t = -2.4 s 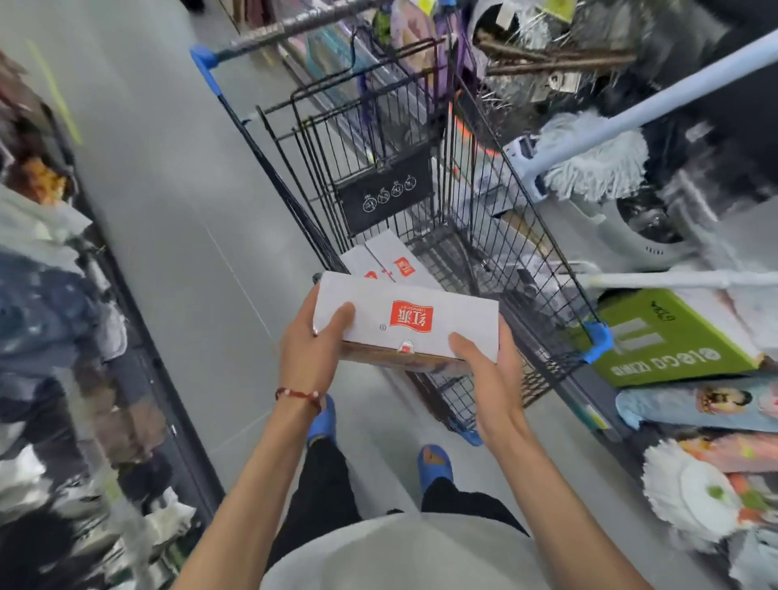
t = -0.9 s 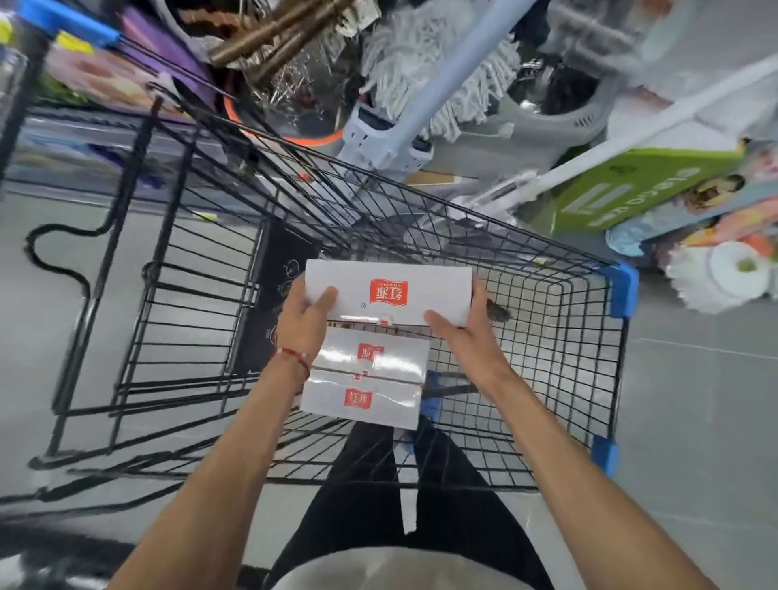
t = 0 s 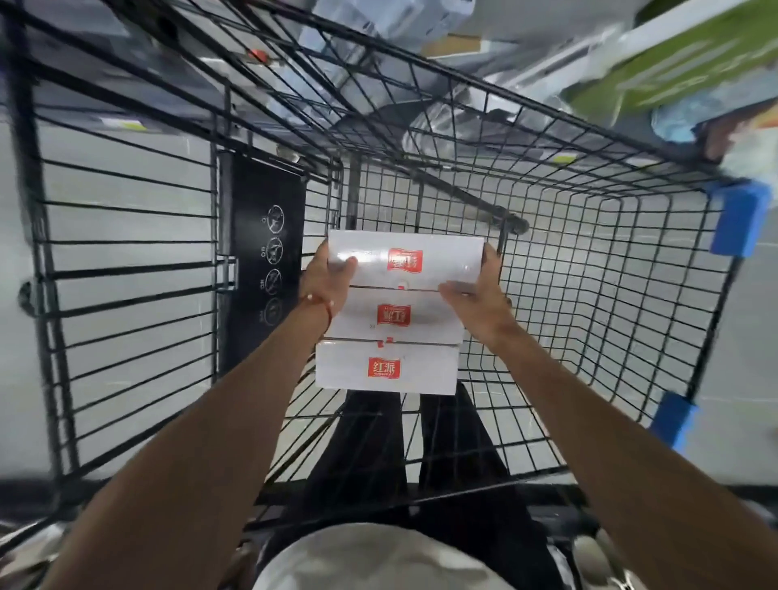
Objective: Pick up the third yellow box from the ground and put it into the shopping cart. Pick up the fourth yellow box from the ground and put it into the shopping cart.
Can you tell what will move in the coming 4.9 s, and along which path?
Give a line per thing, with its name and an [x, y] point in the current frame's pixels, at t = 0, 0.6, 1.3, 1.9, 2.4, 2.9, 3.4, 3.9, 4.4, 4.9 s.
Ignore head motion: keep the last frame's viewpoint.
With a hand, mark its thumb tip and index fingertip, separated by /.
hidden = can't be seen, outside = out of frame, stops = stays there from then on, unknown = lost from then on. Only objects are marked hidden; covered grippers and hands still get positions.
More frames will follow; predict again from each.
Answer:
yellow and white snack box: [405, 260] [392, 256] [378, 240] stops
left hand: [355, 257]/[326, 242] [340, 261]/[313, 245] [395, 326]/[383, 294] [757, 529]/[757, 496] outside outside outside outside outside outside
right hand: [446, 294]/[477, 250] [426, 306]/[459, 241] [509, 358]/[510, 335] outside outside outside outside outside outside outside

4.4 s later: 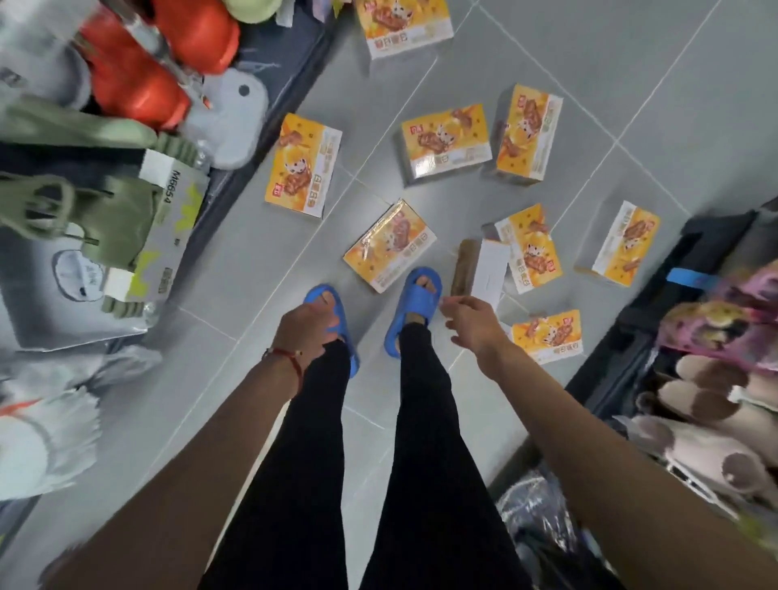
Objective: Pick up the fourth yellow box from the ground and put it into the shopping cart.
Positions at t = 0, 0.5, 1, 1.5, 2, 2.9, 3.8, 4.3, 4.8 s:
yellow and white snack box: [389, 246] [389, 246] [385, 251] [387, 259] [376, 296] [343, 462] outside outside outside
left hand: [332, 307]/[334, 310] [341, 281]/[344, 281] [329, 273]/[332, 290] [345, 241]/[344, 255] [317, 288]/[311, 290] [227, 557]/[182, 524] outside outside outside
right hand: [448, 310]/[444, 315] [443, 251]/[438, 256] [405, 213]/[410, 218] [397, 216]/[415, 233] [401, 247]/[418, 255] [427, 436]/[375, 360] outside outside outside

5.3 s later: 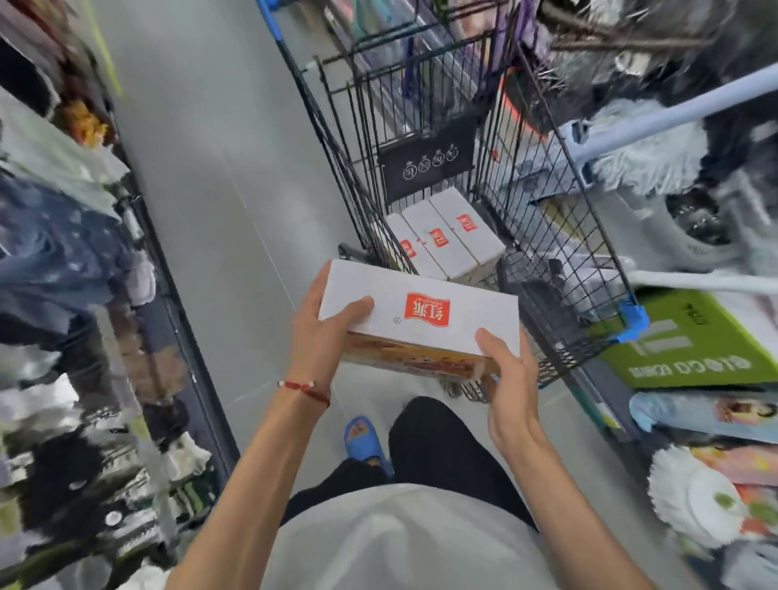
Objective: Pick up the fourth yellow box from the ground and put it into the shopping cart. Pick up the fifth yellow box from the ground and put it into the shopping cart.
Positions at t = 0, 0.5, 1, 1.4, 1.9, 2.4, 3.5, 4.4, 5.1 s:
yellow and white snack box: [419, 320] [478, 232] [512, 207] [507, 212] [491, 232] [484, 235] [490, 213] [490, 213] hidden
left hand: [365, 301]/[350, 266] [461, 164]/[454, 134] [505, 145]/[511, 129] [499, 152]/[502, 140] [485, 183]/[486, 168] [483, 188]/[479, 175] [486, 249]/[503, 244] outside outside
right hand: [473, 334]/[484, 310] [527, 238]/[546, 238] [552, 207]/[576, 217] [528, 206]/[557, 214] [510, 222]/[529, 233] [504, 228]/[522, 240] [512, 297]/[517, 296] outside outside

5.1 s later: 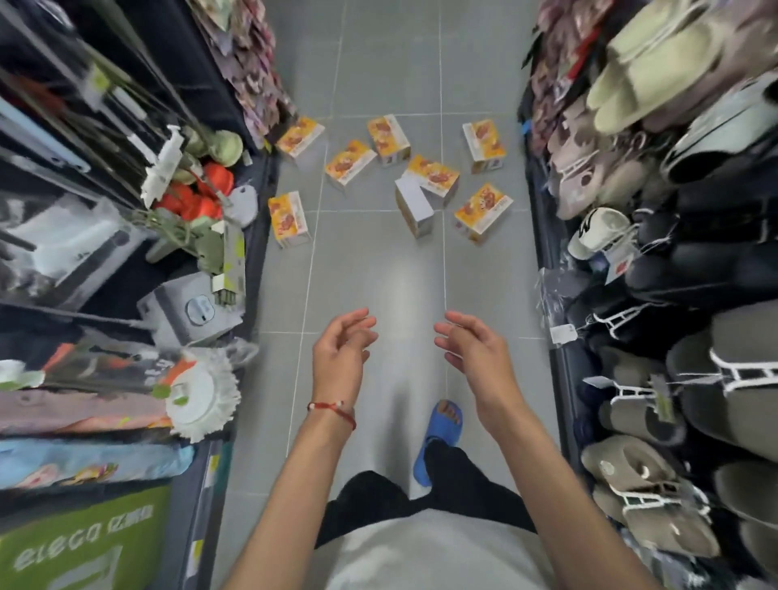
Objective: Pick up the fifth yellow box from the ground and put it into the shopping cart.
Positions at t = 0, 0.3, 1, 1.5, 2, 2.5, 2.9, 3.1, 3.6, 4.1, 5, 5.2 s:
yellow and white snack box: [415, 204] [415, 204] [415, 204] [415, 204] [415, 204] [415, 204] [414, 203] [413, 209] [410, 184] [417, 118] [407, 41] [408, 46]
left hand: [367, 334]/[372, 312] [382, 225]/[386, 208] [386, 63]/[393, 54] [410, 27]/[413, 24] [401, 84]/[405, 90] [405, 150]/[402, 150] [423, 169]/[411, 178] [422, 176]/[413, 186] [412, 152]/[411, 154] [412, 79]/[411, 91] outside/[425, 3] outside/[435, 17]
right hand: [450, 331]/[443, 315] [450, 230]/[447, 223] [435, 80]/[438, 78] [445, 41]/[446, 42] [422, 114]/[420, 112] [428, 174]/[425, 186] [441, 198]/[435, 213] [436, 204]/[431, 211] [429, 187]/[432, 195] [434, 113]/[446, 121] [431, 26]/[440, 50] [427, 40]/[435, 58]

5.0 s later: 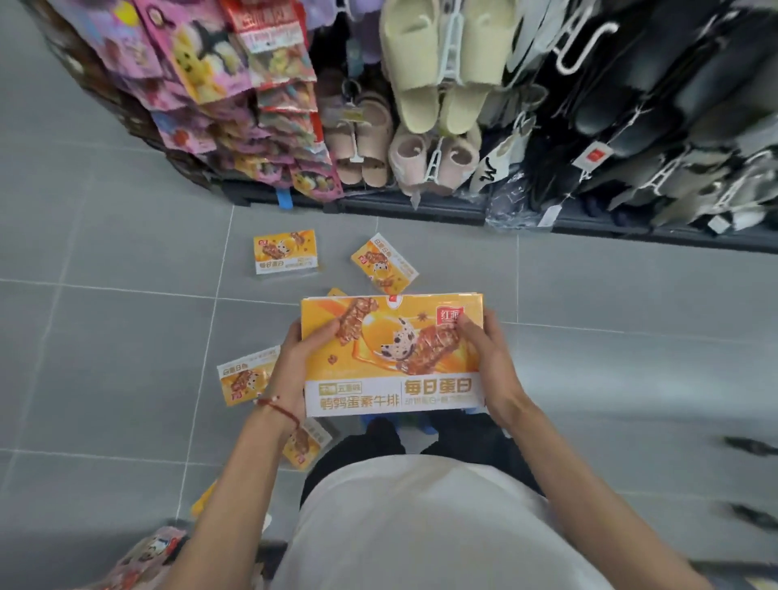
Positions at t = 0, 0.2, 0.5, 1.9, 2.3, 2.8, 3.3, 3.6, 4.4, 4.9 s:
yellow and white snack box: [393, 354] [428, 355] [552, 372] outside outside outside outside outside outside outside
left hand: [341, 330]/[331, 317] [387, 300]/[379, 306] [549, 290]/[507, 298] outside outside outside outside outside outside outside
right hand: [456, 319]/[460, 308] [504, 330]/[503, 319] [646, 373]/[638, 364] outside outside outside outside outside outside outside

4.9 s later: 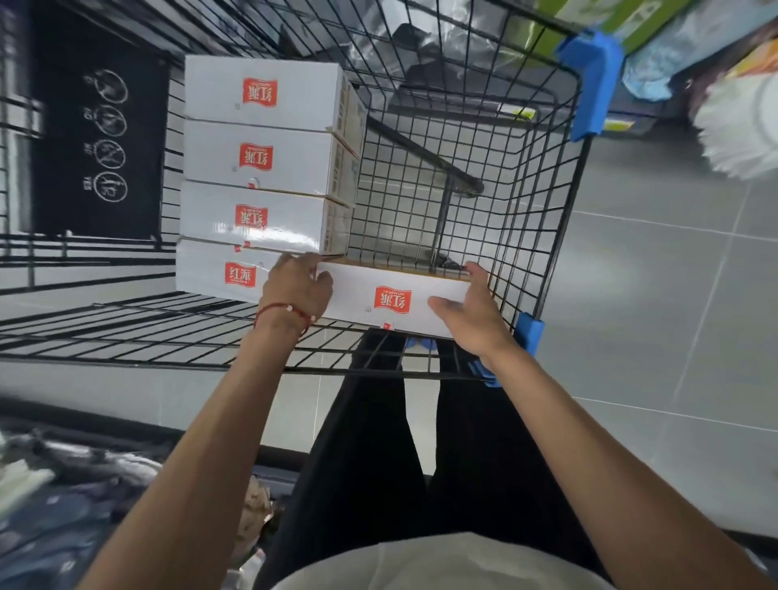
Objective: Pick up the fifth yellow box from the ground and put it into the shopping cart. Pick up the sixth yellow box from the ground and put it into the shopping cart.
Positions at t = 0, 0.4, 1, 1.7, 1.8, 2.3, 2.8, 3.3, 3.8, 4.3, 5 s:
yellow and white snack box: [391, 299] [413, 303] [413, 303] [413, 303] hidden hidden hidden hidden hidden hidden hidden
left hand: [322, 272]/[320, 260] [378, 293]/[379, 279] [516, 333]/[534, 329] outside outside outside outside outside outside outside outside
right hand: [430, 298]/[466, 262] [459, 313]/[468, 288] [636, 481]/[655, 460] outside outside outside outside outside outside outside outside

